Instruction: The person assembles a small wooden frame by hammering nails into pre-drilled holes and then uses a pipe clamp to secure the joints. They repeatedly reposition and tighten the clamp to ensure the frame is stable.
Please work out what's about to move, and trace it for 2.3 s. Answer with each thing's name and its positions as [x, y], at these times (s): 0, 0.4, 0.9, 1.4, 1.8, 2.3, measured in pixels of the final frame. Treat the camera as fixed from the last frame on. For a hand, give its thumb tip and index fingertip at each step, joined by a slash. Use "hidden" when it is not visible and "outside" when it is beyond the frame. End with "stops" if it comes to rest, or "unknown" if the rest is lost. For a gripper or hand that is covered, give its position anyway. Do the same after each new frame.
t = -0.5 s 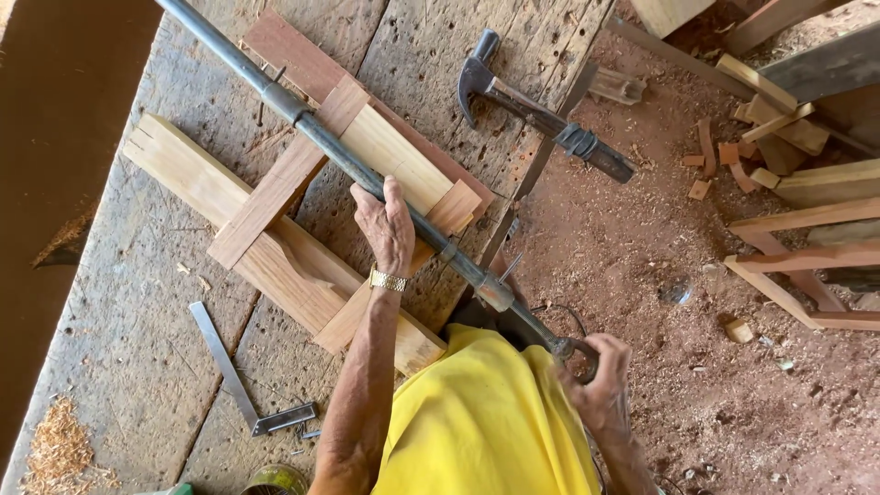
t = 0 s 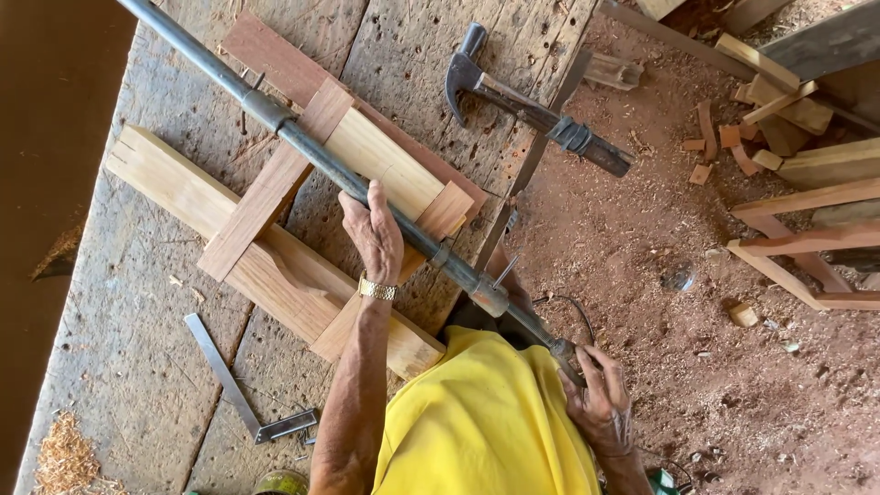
long metal pipe clamp: [349, 184] [345, 183] [347, 186] [329, 187] [340, 190] [340, 192]
right hand: [565, 373]/[584, 348] [576, 360]/[580, 339] [576, 379]/[579, 369] [576, 363]/[567, 352] [579, 386]/[588, 363] [580, 361]/[571, 354]

